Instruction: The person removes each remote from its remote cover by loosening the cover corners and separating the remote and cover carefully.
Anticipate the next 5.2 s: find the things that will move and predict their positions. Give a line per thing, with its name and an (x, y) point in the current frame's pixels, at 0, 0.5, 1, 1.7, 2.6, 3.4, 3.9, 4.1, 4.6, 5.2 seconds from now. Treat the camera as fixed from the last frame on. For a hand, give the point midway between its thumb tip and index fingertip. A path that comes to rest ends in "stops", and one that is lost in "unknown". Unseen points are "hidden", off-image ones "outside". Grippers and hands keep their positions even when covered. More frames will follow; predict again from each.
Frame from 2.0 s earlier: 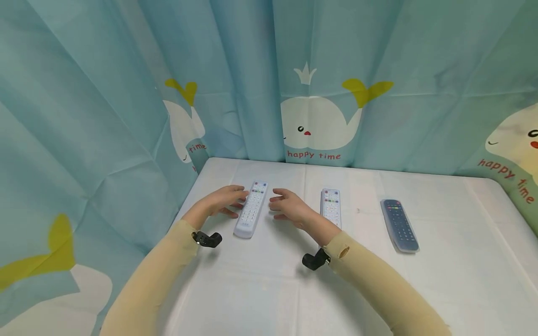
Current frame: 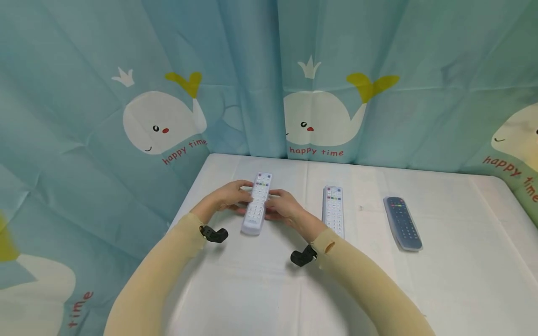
white remote control: (257, 203) (264, 199) (268, 195) (269, 185) (268, 179) (267, 182) (260, 188) (259, 194) (255, 213) (259, 222)
translucent silicone remote cover: (256, 205) (263, 201) (267, 197) (268, 187) (268, 181) (267, 184) (260, 189) (259, 194) (255, 214) (258, 224)
left hand: (253, 192) (260, 190) (262, 185) (261, 177) (261, 173) (261, 177) (252, 183) (253, 191) (256, 204) (255, 212)
right hand: (266, 197) (272, 192) (275, 188) (275, 178) (274, 174) (273, 178) (267, 190) (266, 195) (263, 213) (275, 211)

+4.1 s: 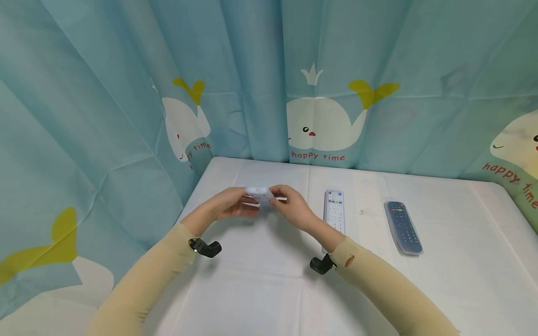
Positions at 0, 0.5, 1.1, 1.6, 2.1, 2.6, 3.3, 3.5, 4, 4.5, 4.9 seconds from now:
white remote control: (261, 196) (258, 215) (261, 224) (260, 228) (261, 228) (265, 219) (269, 208) (270, 204) (270, 199) (272, 197) (272, 194)
translucent silicone remote cover: (261, 196) (258, 216) (260, 226) (259, 230) (261, 230) (264, 221) (269, 209) (270, 206) (270, 201) (271, 199) (272, 196)
left hand: (256, 193) (258, 206) (257, 214) (258, 220) (259, 217) (263, 207) (265, 195) (264, 193) (265, 190) stops
right hand: (268, 197) (265, 214) (277, 213) (273, 219) (271, 218) (274, 208) (278, 196) (277, 193) (278, 190) stops

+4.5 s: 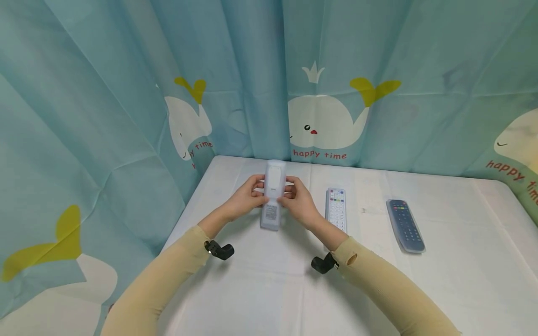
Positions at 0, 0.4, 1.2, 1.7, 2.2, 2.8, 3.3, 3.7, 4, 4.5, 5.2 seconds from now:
left hand: (267, 187) (267, 185) (267, 184) (267, 183) stops
right hand: (281, 188) (281, 186) (280, 185) (280, 185) (281, 174) (280, 167) (280, 169) (281, 168) (282, 167) (281, 168) (279, 175)

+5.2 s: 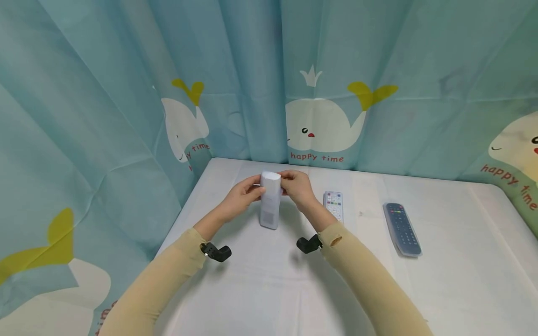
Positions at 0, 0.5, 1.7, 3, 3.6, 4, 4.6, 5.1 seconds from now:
translucent silicone remote cover: (270, 202) (270, 202) (269, 202) (269, 207) (269, 208) (270, 208) (272, 210) (272, 214)
left hand: (265, 182) (266, 181) (260, 172) (259, 194) (260, 195) (258, 186) (280, 195) (282, 198)

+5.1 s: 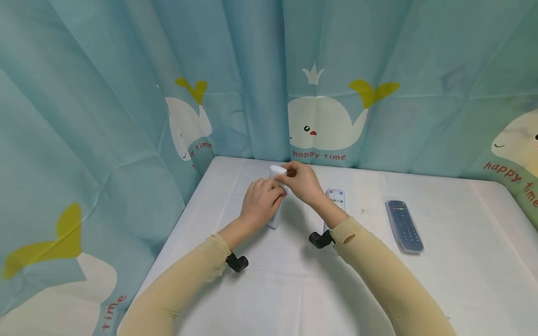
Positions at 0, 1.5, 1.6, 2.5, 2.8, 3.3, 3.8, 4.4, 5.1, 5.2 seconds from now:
left hand: (284, 195) (263, 193) (263, 193) (263, 203) (265, 197) (280, 199) (280, 207) (259, 201) stops

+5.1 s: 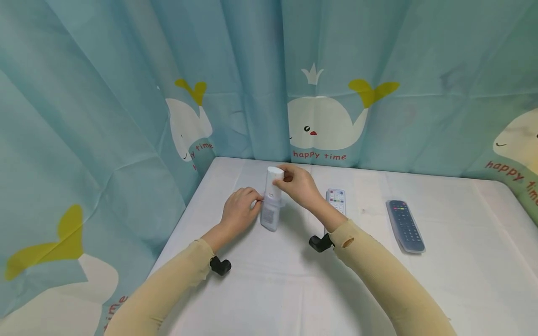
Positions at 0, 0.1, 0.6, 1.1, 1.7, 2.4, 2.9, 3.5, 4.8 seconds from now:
white remote control: (272, 198) (272, 198) (272, 198) (272, 197) (273, 197) (272, 197) (271, 198) (271, 198) (282, 189)
left hand: (261, 202) (261, 202) (259, 212) (265, 205) (280, 206) (263, 206) (259, 209) (258, 217) (270, 206)
right hand: (275, 176) (275, 175) (273, 174) (275, 173) (274, 173) (275, 173) (273, 174) (273, 174) (288, 162)

